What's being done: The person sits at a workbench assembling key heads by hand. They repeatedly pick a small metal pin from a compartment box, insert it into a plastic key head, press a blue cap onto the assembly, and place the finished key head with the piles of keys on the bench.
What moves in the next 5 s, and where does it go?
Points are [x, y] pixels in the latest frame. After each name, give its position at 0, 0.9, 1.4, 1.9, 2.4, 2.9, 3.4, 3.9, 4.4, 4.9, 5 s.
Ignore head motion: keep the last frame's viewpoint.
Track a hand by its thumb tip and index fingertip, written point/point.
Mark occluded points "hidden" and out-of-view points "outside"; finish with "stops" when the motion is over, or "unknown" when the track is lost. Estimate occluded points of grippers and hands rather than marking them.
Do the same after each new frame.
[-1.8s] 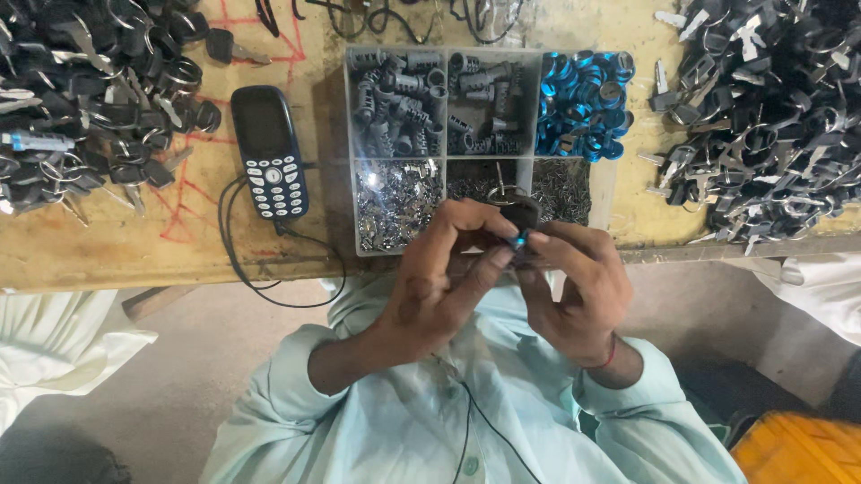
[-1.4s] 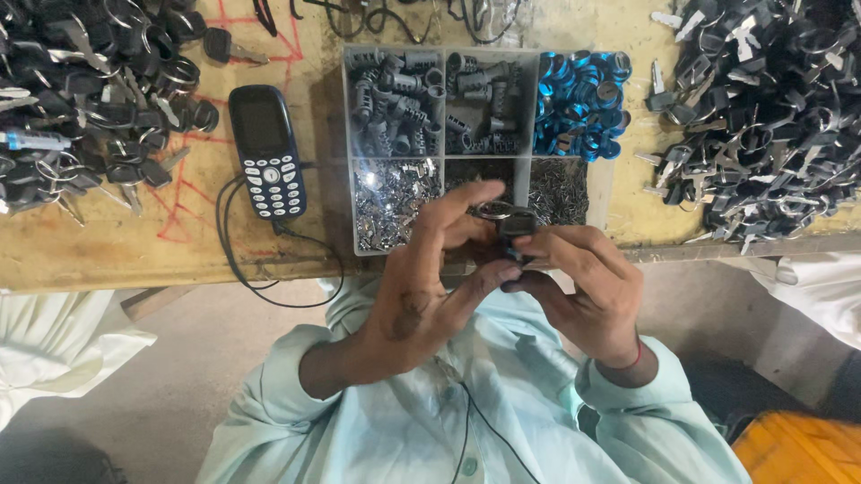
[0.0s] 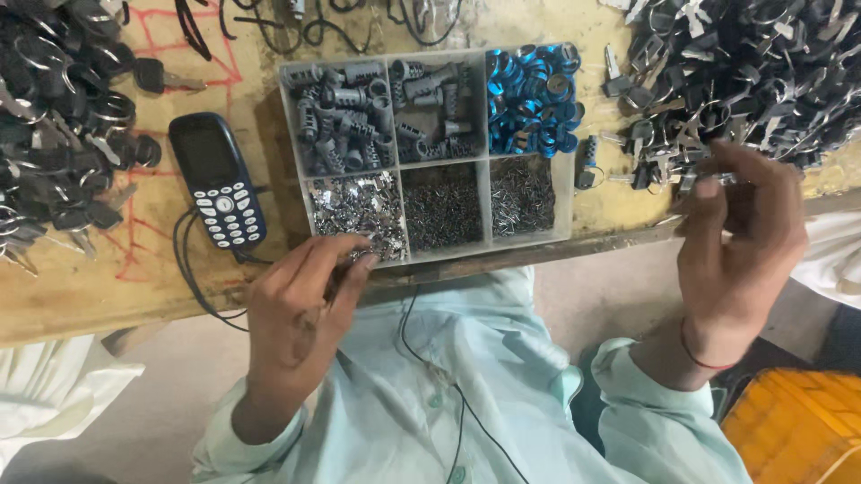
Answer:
small metal shutter piece: [369, 250] [383, 251] [451, 254] [470, 280] [459, 275] [454, 262] [460, 270] [468, 267] [470, 269] [459, 271] [461, 281]
left hand: [369, 264]/[364, 241] [380, 256]/[368, 239] [438, 263]/[444, 246] [450, 286]/[463, 273] [448, 283]/[448, 264] [447, 272]/[449, 254] [452, 276]/[454, 265] [456, 271]/[464, 258] [458, 276]/[463, 262] [451, 285]/[456, 268] [453, 288]/[455, 271]
right hand: [690, 176]/[703, 145] [458, 235]/[460, 222] [470, 267]/[469, 254] [480, 290]/[476, 275] [467, 277]/[472, 248] [527, 208]/[529, 197] [542, 213]/[547, 200] [482, 276]/[486, 264] [485, 275]/[488, 262] [474, 280]/[473, 268] [473, 273]/[468, 259]

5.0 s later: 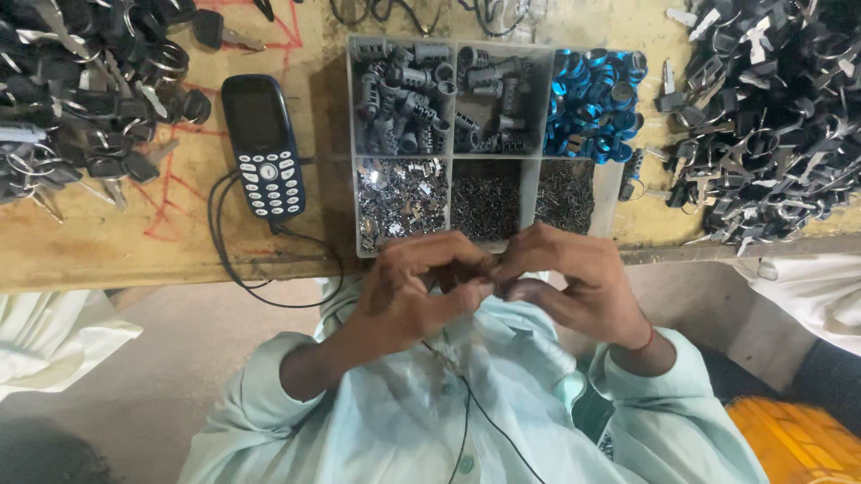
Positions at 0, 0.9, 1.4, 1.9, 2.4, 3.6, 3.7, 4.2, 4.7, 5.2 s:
blue-capped lock cylinder with keys: [632, 173] [632, 173] [632, 173] [632, 173] [632, 173] [632, 173] [632, 173] [632, 173] [628, 196] [554, 239]
grey lock barrel: hidden [507, 127] [497, 249] [504, 257] [505, 260] [507, 261] [505, 267] [501, 292] [498, 265] [511, 269]
blue cap: hidden hidden hidden hidden hidden [529, 264] [523, 270] [517, 268] [510, 265] [522, 272]
small metal shutter piece: [490, 278] [496, 260] [491, 260] [491, 255] hidden hidden hidden hidden hidden hidden
left hand: [480, 284]/[483, 268] [484, 265]/[490, 255] [486, 273]/[482, 265] [487, 268]/[478, 260] [494, 271]/[482, 264] [488, 279]/[511, 265] [489, 288]/[503, 278] [500, 305]/[524, 278] [506, 273]/[516, 248] [515, 283]/[524, 257]
right hand: [501, 272]/[501, 257] [507, 148]/[513, 127] [522, 251]/[504, 233] [508, 252]/[512, 238] [531, 250]/[517, 245] [540, 281]/[535, 253] [540, 282]/[529, 264] [505, 292]/[509, 256] [610, 197]/[633, 192] [566, 259]/[593, 233]

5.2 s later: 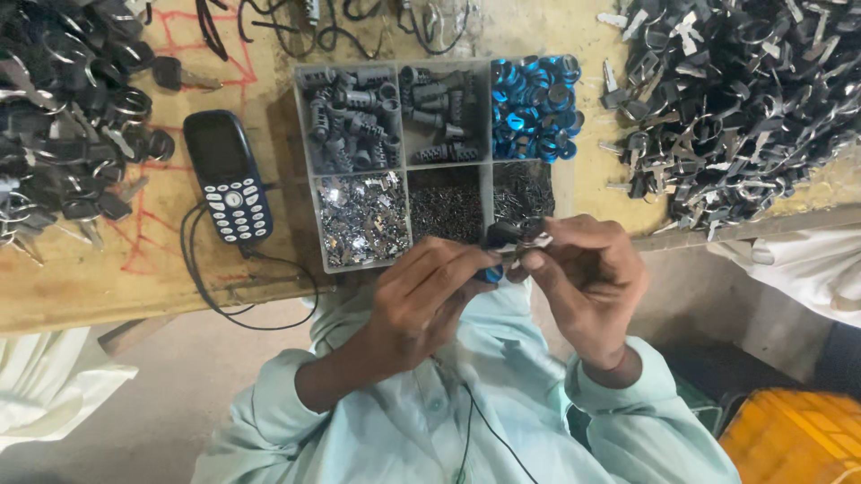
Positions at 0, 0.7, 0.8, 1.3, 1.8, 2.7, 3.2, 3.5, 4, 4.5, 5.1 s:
blue-capped lock cylinder with keys: [514, 239] [471, 237] [463, 230] hidden hidden hidden hidden hidden hidden hidden hidden
small metal shutter piece: hidden hidden hidden hidden hidden [398, 245] [437, 239] [437, 242] [472, 259] [468, 259] [444, 248]
left hand: [486, 286]/[487, 259] [482, 285]/[478, 251] [485, 284]/[475, 250] [383, 248]/[373, 235] [378, 249]/[374, 242] [389, 248]/[386, 235] [424, 249]/[429, 232] [426, 248]/[425, 231] [457, 267]/[466, 249] [450, 265]/[461, 246] [430, 253]/[438, 236]
right hand: [535, 259]/[556, 230] [480, 314]/[503, 265] [473, 293]/[497, 235] [462, 248]/[458, 213] [457, 231]/[459, 215] [470, 226]/[468, 226] [469, 227]/[468, 219] [458, 235]/[457, 219] [483, 261]/[478, 255] [485, 260]/[475, 258] [596, 240]/[600, 226]

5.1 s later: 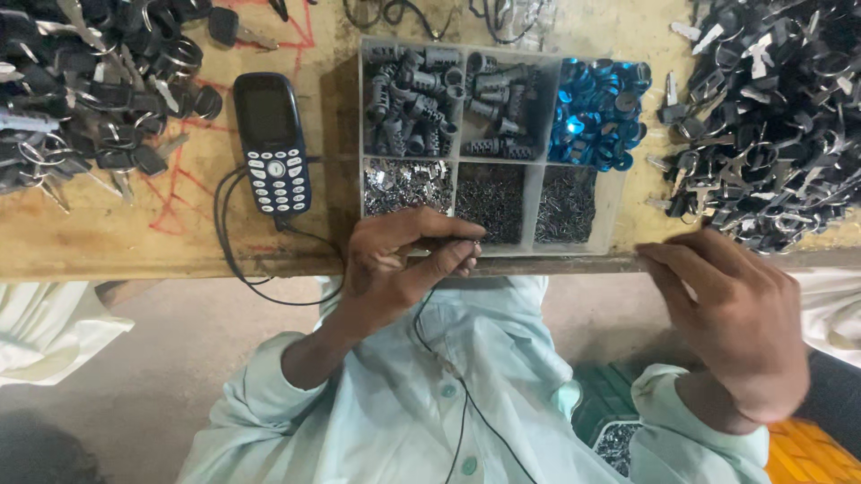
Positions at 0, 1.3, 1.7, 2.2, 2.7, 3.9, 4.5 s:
small metal shutter piece: [478, 243] [499, 259] [490, 255] [496, 262] [503, 263] [491, 286] [485, 245]
left hand: [462, 246]/[473, 230] [487, 267]/[490, 246] [482, 260]/[484, 246] [488, 266]/[487, 255] [490, 266]/[498, 255] [484, 295]/[483, 280] [473, 248]/[485, 245]
right hand: [629, 254]/[636, 241] [506, 254]/[516, 234] [559, 225]/[568, 211] [573, 235]/[584, 228] [517, 275]/[521, 261] [502, 297]/[501, 289] [523, 176]/[536, 147]

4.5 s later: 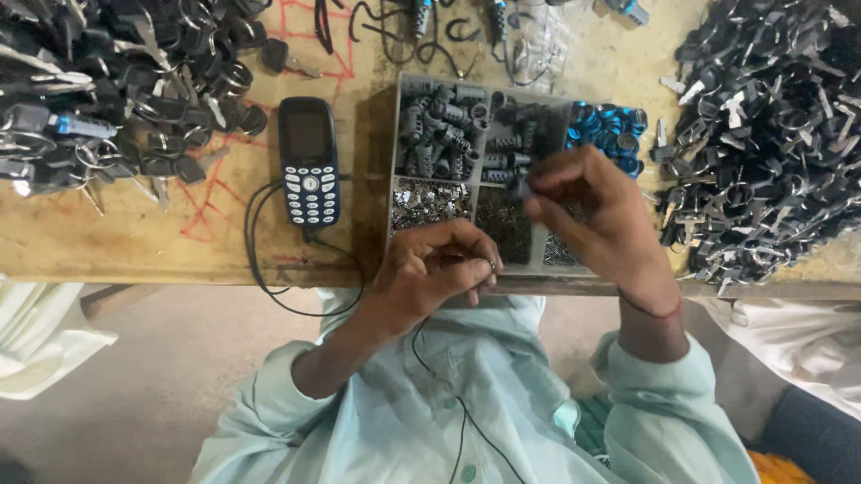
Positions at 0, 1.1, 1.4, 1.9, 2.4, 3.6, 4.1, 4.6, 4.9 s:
grey lock barrel: [521, 188] [517, 281] [518, 288] [506, 282] [506, 295] [511, 304] [521, 299] [512, 308] [476, 248]
blue cap: hidden hidden hidden [522, 284] [516, 296] [536, 296] [529, 301] [503, 268] [487, 247]
left hand: [482, 269]/[492, 266] [512, 292]/[510, 263] [509, 300]/[513, 281] [501, 294]/[505, 268] [505, 312]/[509, 293] [498, 321]/[510, 309] [508, 314]/[507, 314] [506, 323]/[524, 293] [477, 250]/[490, 234]
right hand: [527, 205]/[540, 180] [507, 288]/[522, 251] [575, 174]/[583, 163] [531, 300]/[533, 277] [529, 309]/[537, 291] [555, 305]/[546, 290] [541, 312]/[537, 291] [526, 309]/[524, 272] [635, 68]/[637, 65]

